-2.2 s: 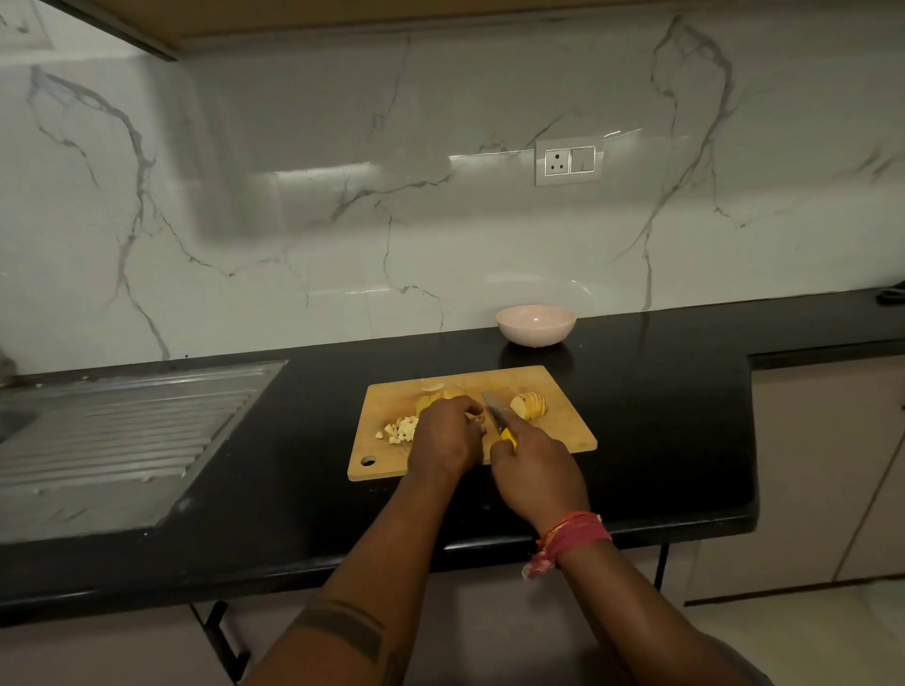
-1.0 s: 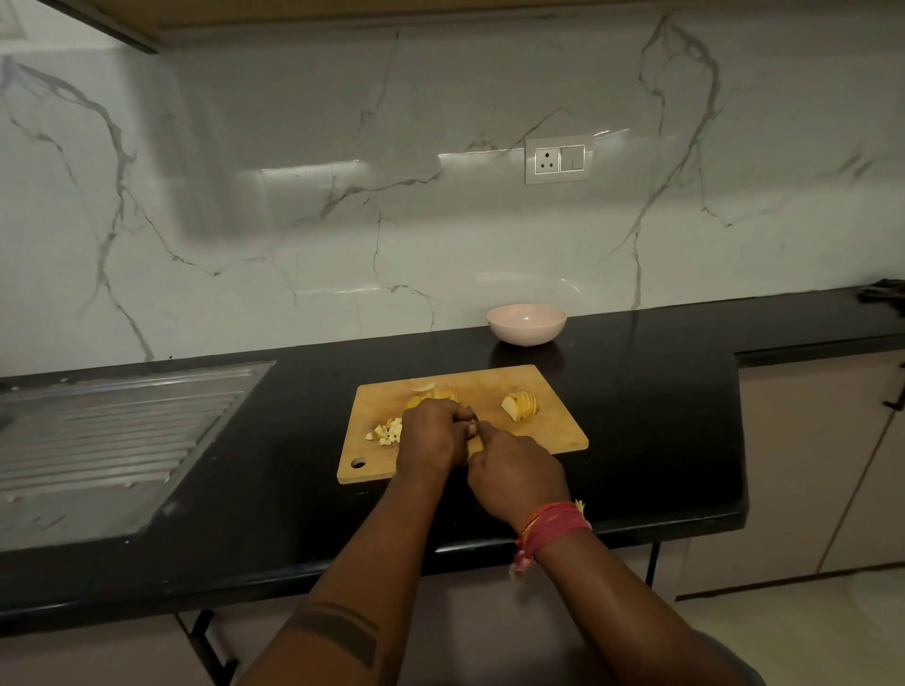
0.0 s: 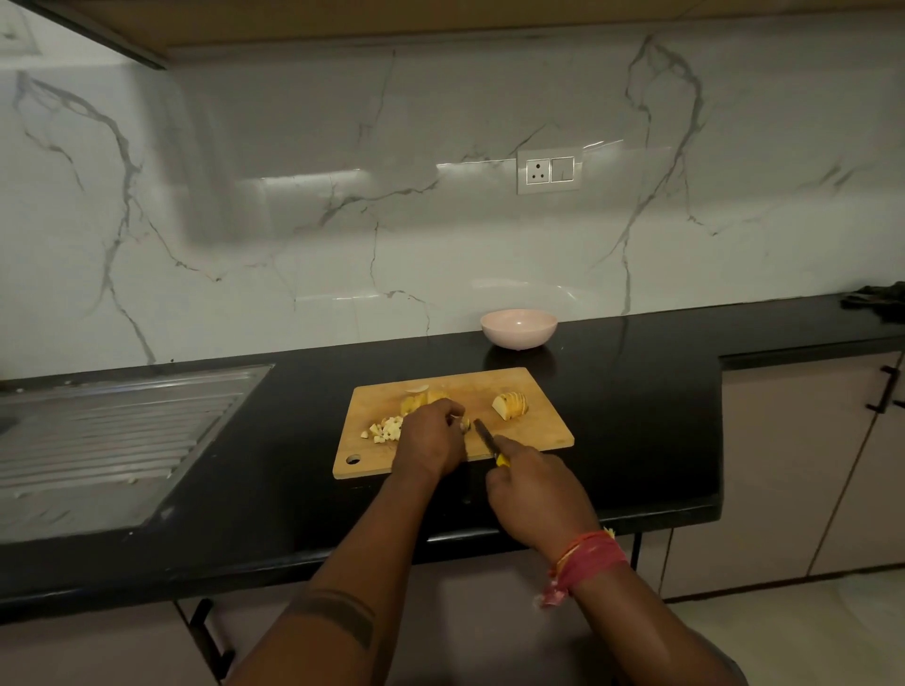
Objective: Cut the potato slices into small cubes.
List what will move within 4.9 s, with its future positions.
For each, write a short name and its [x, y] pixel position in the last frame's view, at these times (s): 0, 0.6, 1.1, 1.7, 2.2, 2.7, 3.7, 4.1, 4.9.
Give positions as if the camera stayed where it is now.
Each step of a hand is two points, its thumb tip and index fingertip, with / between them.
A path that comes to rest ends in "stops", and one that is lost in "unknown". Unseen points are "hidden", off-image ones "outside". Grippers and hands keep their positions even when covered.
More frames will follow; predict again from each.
yellow-handled knife: [493, 448] [493, 428] [483, 433] [474, 426] [487, 440] [471, 423] [475, 430] [467, 421] [483, 438]
right hand: [494, 465]/[481, 425] [493, 434]/[487, 391] [485, 443]/[485, 394] [473, 442]/[476, 406] [489, 459]/[486, 414] [471, 438]/[471, 399] [478, 446]/[476, 401] [467, 440]/[468, 401] [480, 453]/[478, 412]

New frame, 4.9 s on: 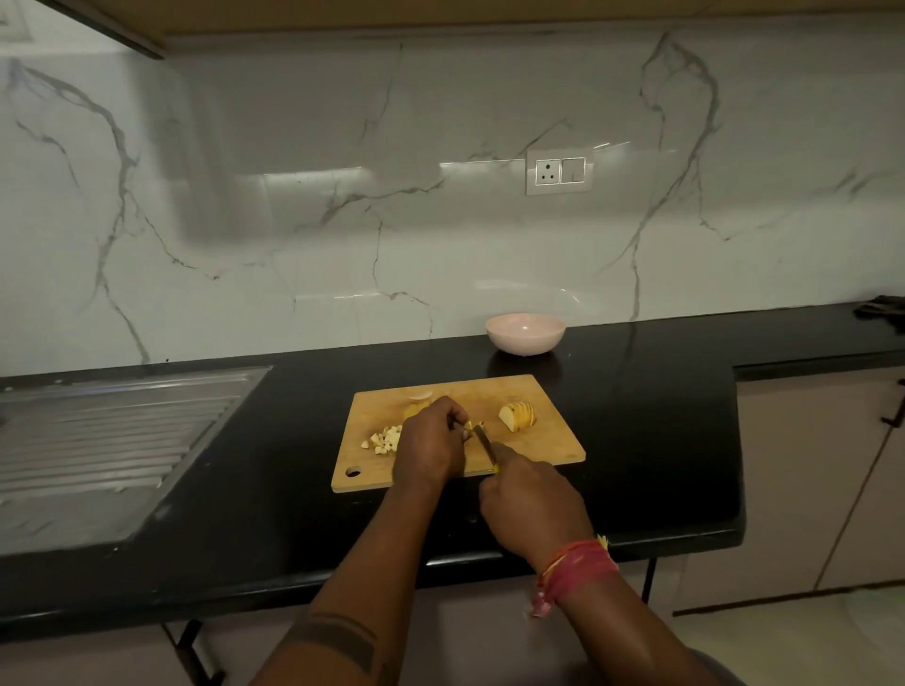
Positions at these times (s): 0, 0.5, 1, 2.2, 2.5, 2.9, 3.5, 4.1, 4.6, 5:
yellow-handled knife: [491, 453] [483, 450] [476, 445] [491, 448] [481, 456] [482, 460] [515, 446] [491, 441] [454, 450] [429, 451]
small stack of potato slices: [470, 429] [467, 432] [464, 428] [472, 430] [468, 429] [470, 431] [478, 437] [467, 430] [421, 441] [407, 436]
left hand: [464, 428]/[468, 421] [461, 429]/[464, 427] [457, 428]/[463, 430] [459, 421]/[459, 419] [457, 426]/[455, 425] [454, 421]/[451, 423] [474, 424]/[465, 414] [444, 426]/[443, 415] [397, 421]/[403, 406] [408, 435]/[410, 415]
right hand: [488, 470]/[486, 425] [482, 461]/[478, 414] [476, 459]/[469, 416] [489, 458]/[481, 413] [479, 467]/[470, 425] [482, 473]/[472, 437] [513, 453]/[503, 414] [489, 459]/[483, 417] [451, 465]/[445, 422] [434, 465]/[419, 434]

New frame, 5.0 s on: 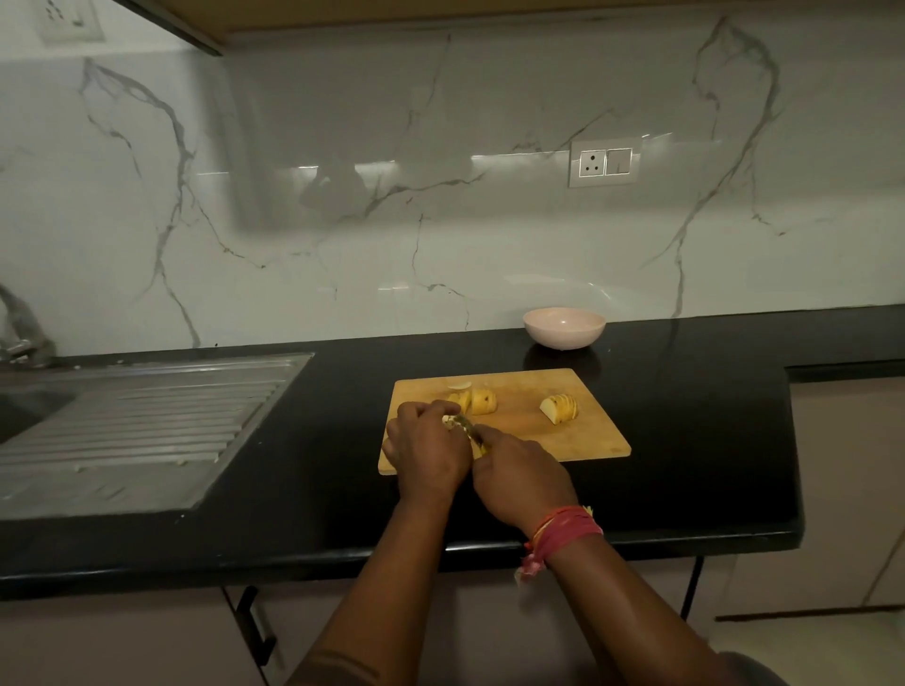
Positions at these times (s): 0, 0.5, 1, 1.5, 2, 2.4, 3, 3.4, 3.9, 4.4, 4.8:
yellow-handled knife: [475, 438] [493, 436] [503, 417] [511, 408] [526, 402] [543, 410] [546, 422] [532, 438] [520, 434] [527, 445] [538, 456]
small stack of potato slices: [457, 400] [457, 400] [464, 399] [464, 393] [479, 377] [516, 417] [515, 432] stops
left hand: [452, 423]/[454, 403] [447, 412]/[444, 405] [456, 402]/[451, 379] [465, 424]/[456, 396] [461, 372]/[466, 355] [509, 425]/[524, 418] [530, 431]/[519, 423] [511, 428]/[509, 413] [511, 427]/[512, 420] stops
right hand: [481, 452]/[465, 421] [497, 444]/[478, 407] [502, 426]/[493, 395] [512, 413]/[510, 384] [529, 410]/[529, 380] [544, 415]/[543, 387] [546, 429]/[541, 396] [527, 444]/[525, 407] [520, 444]/[519, 408] [528, 469]/[525, 433] [540, 474]/[527, 437]

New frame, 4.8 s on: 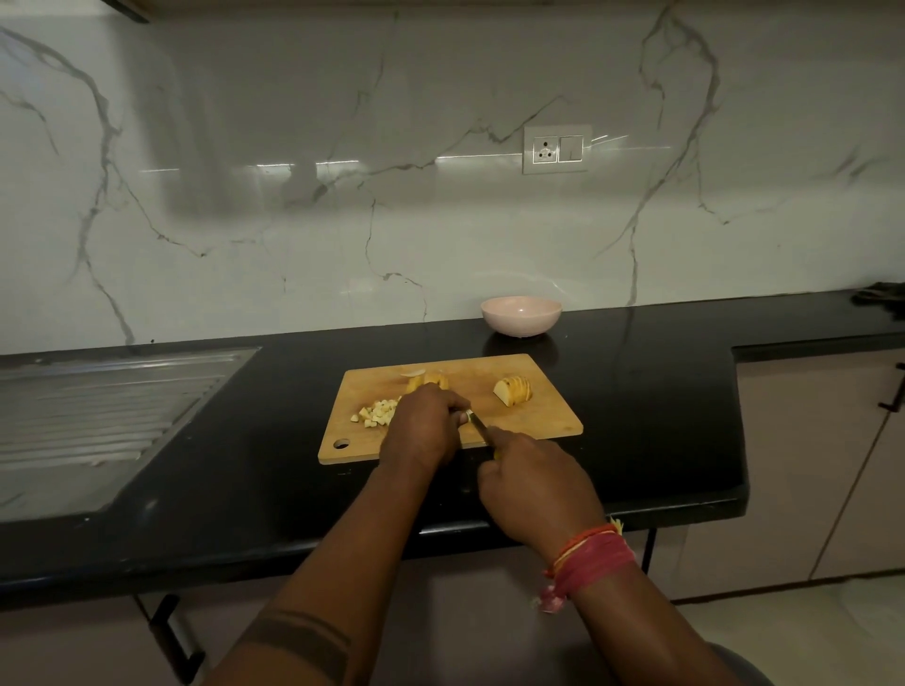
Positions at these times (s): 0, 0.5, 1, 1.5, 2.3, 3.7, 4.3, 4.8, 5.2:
yellow-handled knife: [485, 434] [469, 422] [481, 440] [498, 427] [485, 426] [474, 430] [461, 419] [475, 433] [458, 421]
left hand: [462, 412]/[467, 401] [457, 407]/[459, 402] [454, 409]/[458, 409] [480, 412]/[472, 396] [459, 408]/[459, 401] [454, 405]/[456, 399] [449, 406]/[451, 398] [445, 411]/[442, 399] [446, 408]/[447, 404]
right hand: [486, 452]/[475, 416] [464, 432]/[459, 400] [481, 455]/[471, 420] [499, 428]/[488, 399] [485, 432]/[478, 396] [470, 447]/[468, 425] [457, 431]/[451, 419] [472, 445]/[465, 399] [456, 437]/[449, 412]

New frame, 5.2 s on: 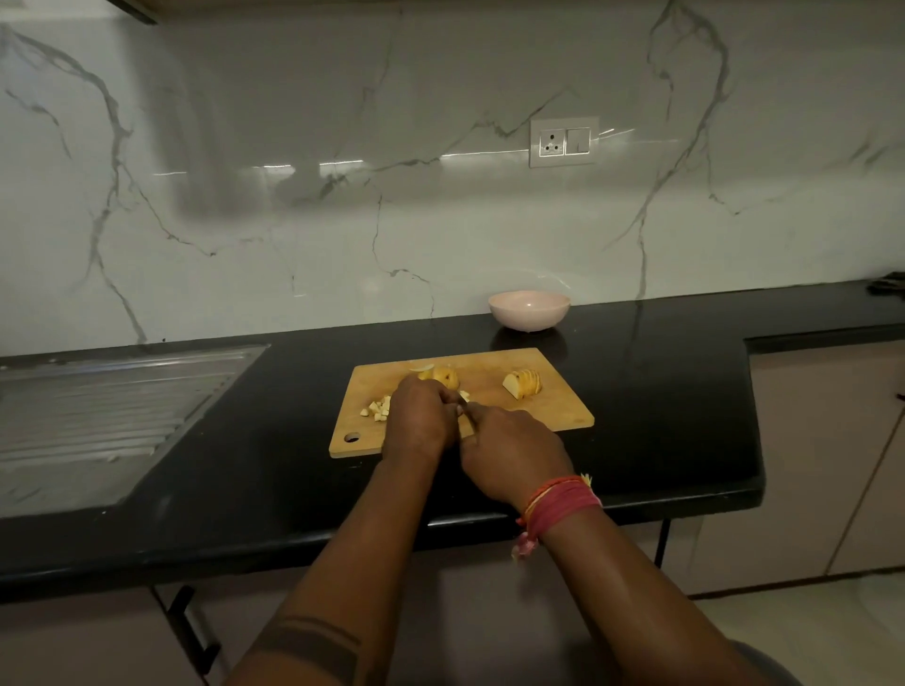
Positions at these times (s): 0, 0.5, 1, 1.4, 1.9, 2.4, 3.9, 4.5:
yellow-handled knife: [468, 413] [497, 429] [459, 412] [432, 407] [456, 419] [465, 396] [478, 388] [479, 387]
small stack of potato slices: [464, 399] [465, 405] [451, 403] [426, 411] hidden hidden hidden hidden
small stack of potato slices: hidden hidden [421, 380] [421, 380] hidden hidden [412, 371] [413, 353]
left hand: [456, 401]/[457, 398] [449, 399]/[446, 399] [415, 393]/[421, 389] [392, 386]/[403, 379] [437, 412]/[439, 397] [421, 374]/[419, 371] [410, 367]/[409, 355] [399, 354]/[402, 344]
right hand: [466, 429]/[459, 405] [497, 439]/[481, 391] [451, 436]/[461, 413] [437, 429]/[426, 382] [456, 428]/[447, 401] [464, 401]/[458, 370] [478, 389]/[478, 361] [476, 391]/[476, 362]

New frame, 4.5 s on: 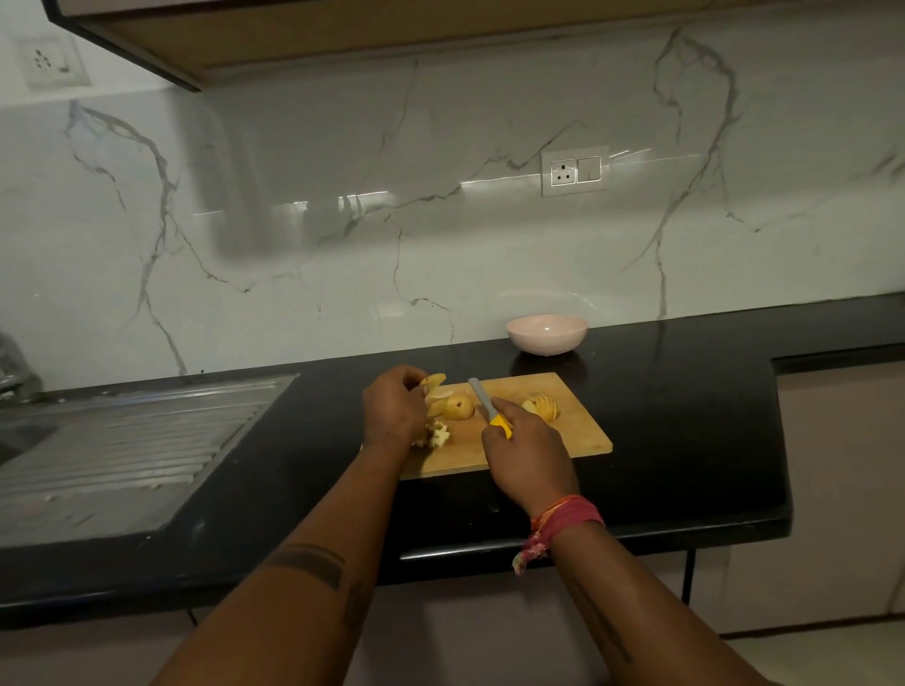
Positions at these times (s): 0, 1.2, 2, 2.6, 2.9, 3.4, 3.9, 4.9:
yellow-handled knife: [495, 414] [514, 431] [510, 442] [525, 456] [524, 446] [497, 434] [516, 452] [530, 435]
small stack of potato slices: [431, 382] [506, 433] [505, 434] [508, 437] [506, 432] [493, 435] [505, 433] [504, 430]
left hand: [418, 383]/[421, 373] [508, 432]/[508, 420] [503, 427]/[507, 424] [509, 434]/[510, 421] [499, 431]/[499, 428] [493, 430]/[500, 428] [497, 432]/[502, 432] [487, 434]/[499, 408]
right hand: [492, 419]/[492, 391] [509, 446]/[508, 400] [506, 460]/[507, 420] [526, 475]/[517, 438] [523, 461]/[514, 407] [499, 447]/[490, 422] [516, 477]/[510, 437] [528, 448]/[526, 404]

